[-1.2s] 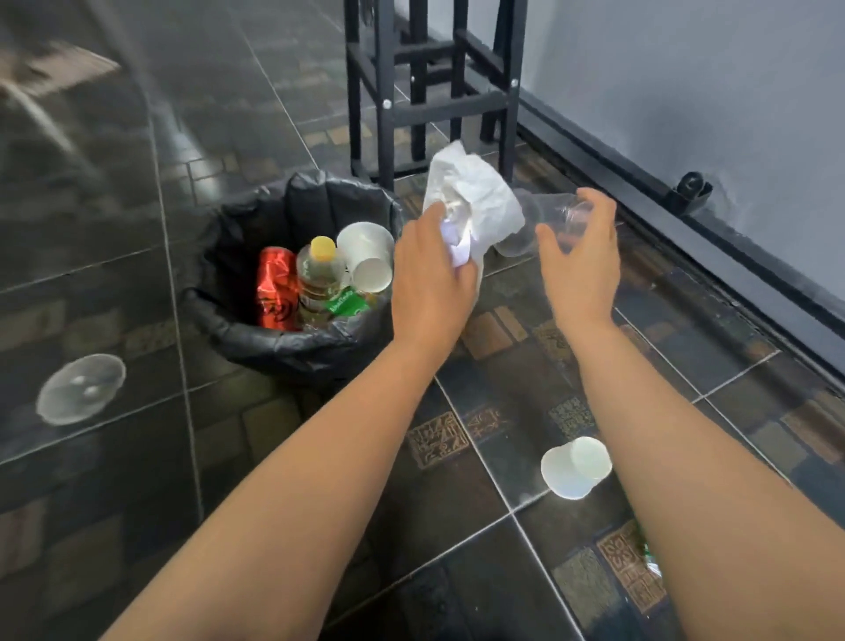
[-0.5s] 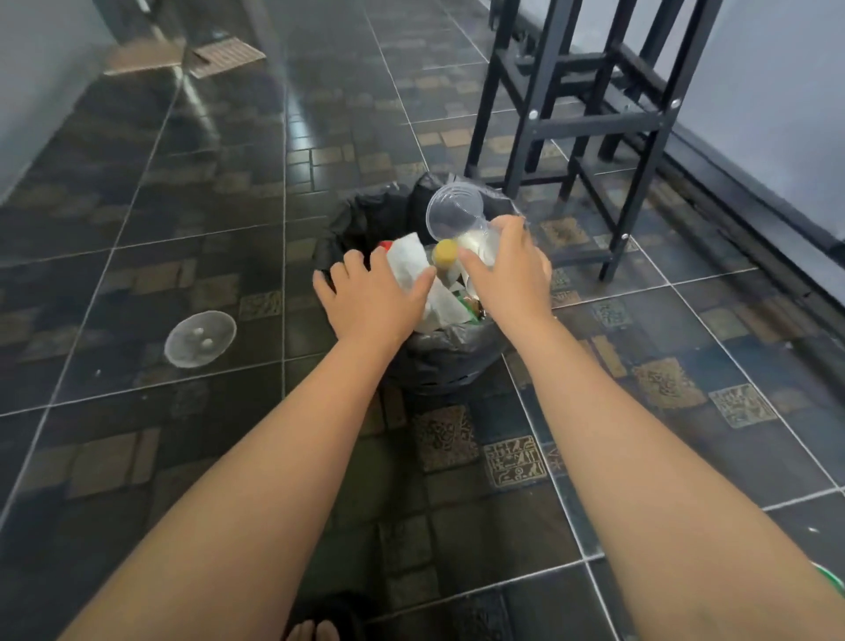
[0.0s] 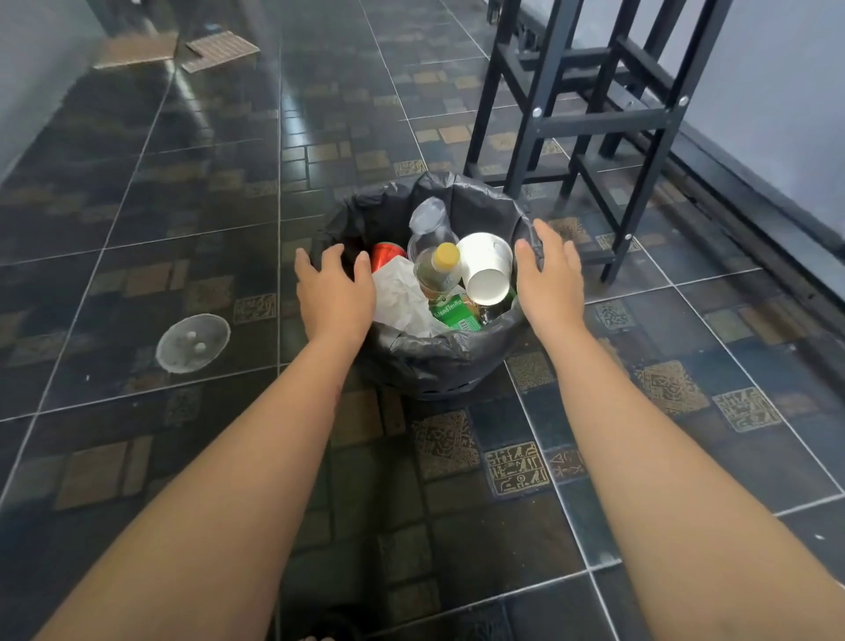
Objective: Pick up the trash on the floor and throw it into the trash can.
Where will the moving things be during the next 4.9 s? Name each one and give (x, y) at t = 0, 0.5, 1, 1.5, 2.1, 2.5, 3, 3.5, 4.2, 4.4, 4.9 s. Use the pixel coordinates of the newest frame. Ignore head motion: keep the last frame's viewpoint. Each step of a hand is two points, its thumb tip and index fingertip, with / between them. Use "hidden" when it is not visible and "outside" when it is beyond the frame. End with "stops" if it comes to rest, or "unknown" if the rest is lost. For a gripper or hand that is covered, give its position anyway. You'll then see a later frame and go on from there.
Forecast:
trash can with black liner: (430, 284) (471, 292) (681, 327) (701, 315) (686, 313) stops
white paper cup: (649, 537) (649, 537) (649, 537) (649, 537) (649, 537) (649, 537) (752, 510) outside (687, 287) (686, 301) (686, 301)
green Sprite can: outside outside outside outside outside outside outside outside (801, 260) (800, 276) (800, 276)
left hand: (360, 254)/(338, 247) (395, 252)/(379, 241) (602, 266)/(572, 239) (630, 243)/(586, 213) (820, 447)/(799, 376) (737, 582)/(741, 508) (783, 553)/(777, 490) outside (668, 295)/(663, 250) (668, 269)/(644, 238) (597, 252)/(608, 231)
right hand: (524, 240)/(536, 219) (560, 274)/(582, 236) (786, 330)/(833, 304) (834, 324)/outside outside (778, 595)/outside (827, 574)/outside outside (789, 265)/(817, 261) (842, 263)/(840, 250) (828, 311)/outside

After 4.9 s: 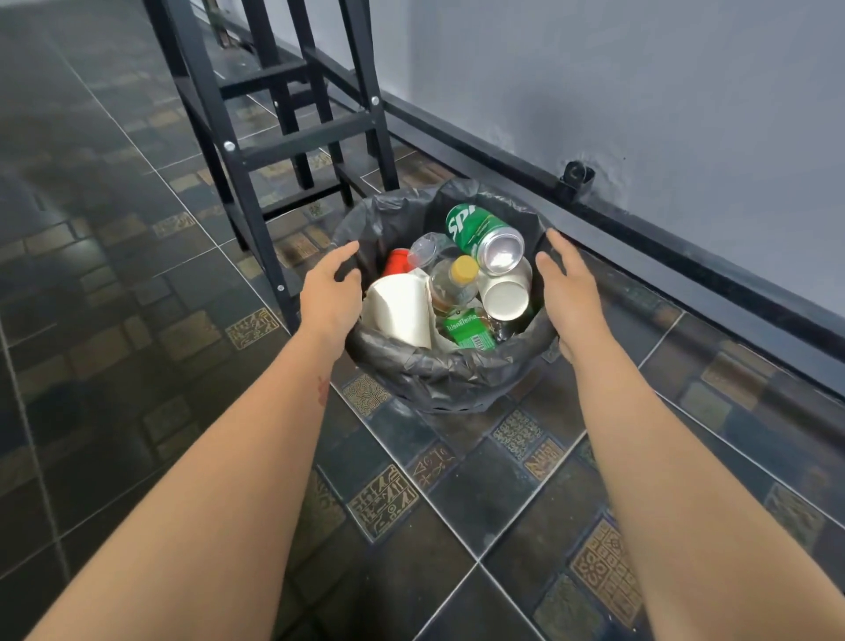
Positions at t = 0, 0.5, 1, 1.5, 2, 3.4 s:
left hand: (352, 268)/(357, 243) (335, 275)/(329, 232) unknown
right hand: (542, 254)/(547, 226) (553, 273)/(578, 230) unknown

